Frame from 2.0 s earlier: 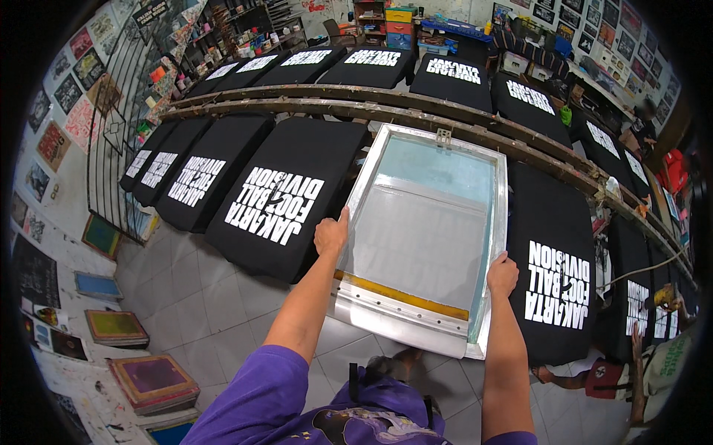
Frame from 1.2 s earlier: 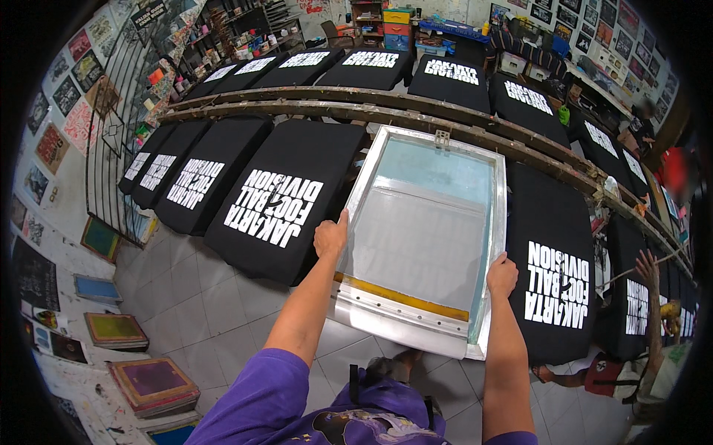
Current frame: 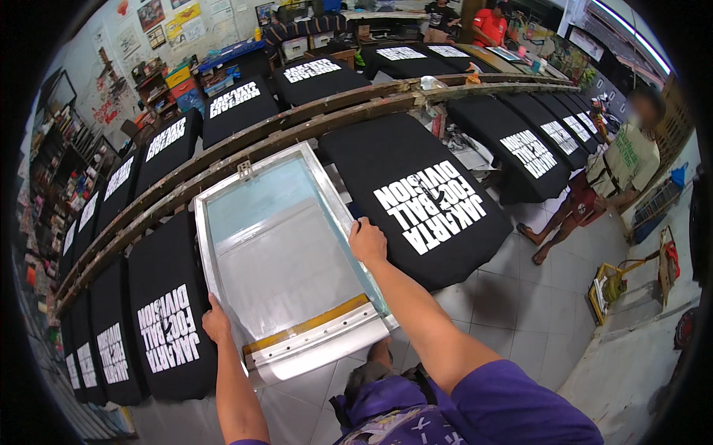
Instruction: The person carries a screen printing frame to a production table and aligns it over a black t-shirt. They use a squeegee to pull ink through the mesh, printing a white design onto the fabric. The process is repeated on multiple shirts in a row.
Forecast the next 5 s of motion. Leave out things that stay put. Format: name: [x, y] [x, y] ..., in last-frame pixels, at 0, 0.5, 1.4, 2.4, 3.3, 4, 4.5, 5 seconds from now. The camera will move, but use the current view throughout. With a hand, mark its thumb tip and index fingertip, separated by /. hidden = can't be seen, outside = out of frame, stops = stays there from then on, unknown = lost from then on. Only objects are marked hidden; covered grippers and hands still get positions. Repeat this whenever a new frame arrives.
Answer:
metal squeegee with yellow blade: [314, 339] [314, 339] [314, 339] [314, 342] [323, 339] [279, 238] [322, 346] [323, 347]
left hand: [211, 292]/[216, 313] [211, 292]/[216, 314] [214, 293]/[217, 306] [259, 353]/[247, 339] [266, 362]/[270, 348] [234, 260]/[234, 249] [270, 378]/[268, 354] [271, 376]/[270, 355]
right hand: [356, 222]/[361, 226] [356, 223]/[360, 230] [355, 218]/[362, 207] [371, 340]/[357, 318] [377, 316]/[364, 309] [328, 216]/[319, 212] [382, 324]/[368, 315] [383, 327]/[369, 317]

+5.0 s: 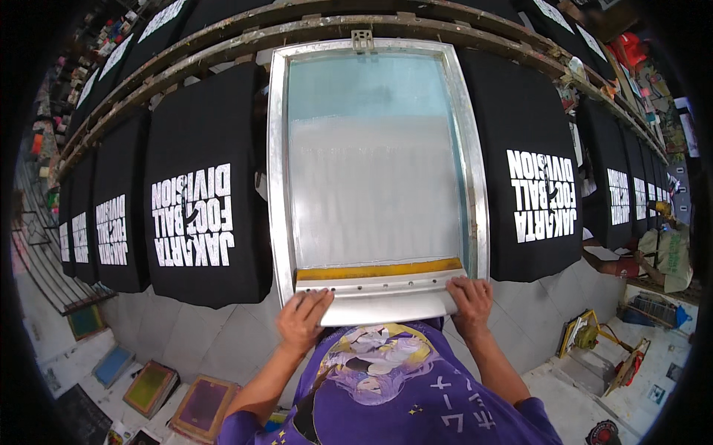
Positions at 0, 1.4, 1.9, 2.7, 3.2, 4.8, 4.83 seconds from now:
metal squeegee with yellow blade: [384, 290] [386, 290] [387, 293] [386, 296] [378, 181] [381, 286] [381, 286]
left hand: [318, 310]/[330, 290] [321, 315]/[331, 292] [323, 314]/[333, 290] [326, 315]/[333, 300] [309, 197]/[321, 176] [283, 288]/[284, 287] [282, 288]/[284, 288]
right hand: [456, 297]/[452, 284] [460, 297]/[455, 283] [459, 300]/[455, 287] [454, 302]/[451, 290] [457, 187]/[449, 170] [484, 257]/[490, 250] [487, 255]/[491, 250]

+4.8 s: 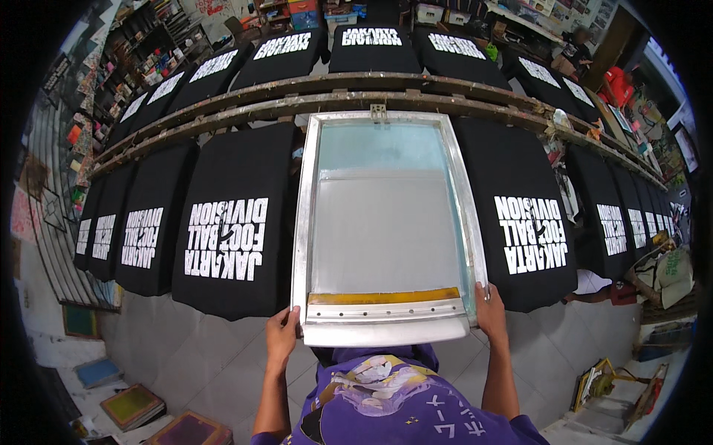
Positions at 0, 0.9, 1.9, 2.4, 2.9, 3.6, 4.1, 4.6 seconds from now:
aluminum screen printing frame: [385, 220] [510, 240] [516, 225] [518, 214] [520, 220] [526, 219] stops
metal squeegee with yellow blade: [385, 315] [498, 341] [538, 309] [547, 293] [547, 293] [547, 293] [547, 288] [543, 285]
left hand: [297, 307]/[298, 311] [440, 300]/[424, 288] [473, 287]/[457, 285] [472, 273]/[457, 270] [480, 273]/[462, 271] [471, 269]/[454, 268] [531, 274]/[517, 263] [505, 300]/[509, 284]
right hand: [479, 283]/[485, 282] [576, 306]/[568, 307] [581, 260]/[570, 267] [575, 251]/[568, 256] [579, 257]/[572, 257] [573, 264]/[583, 247] [564, 298]/[562, 281] [566, 286]/[568, 273]

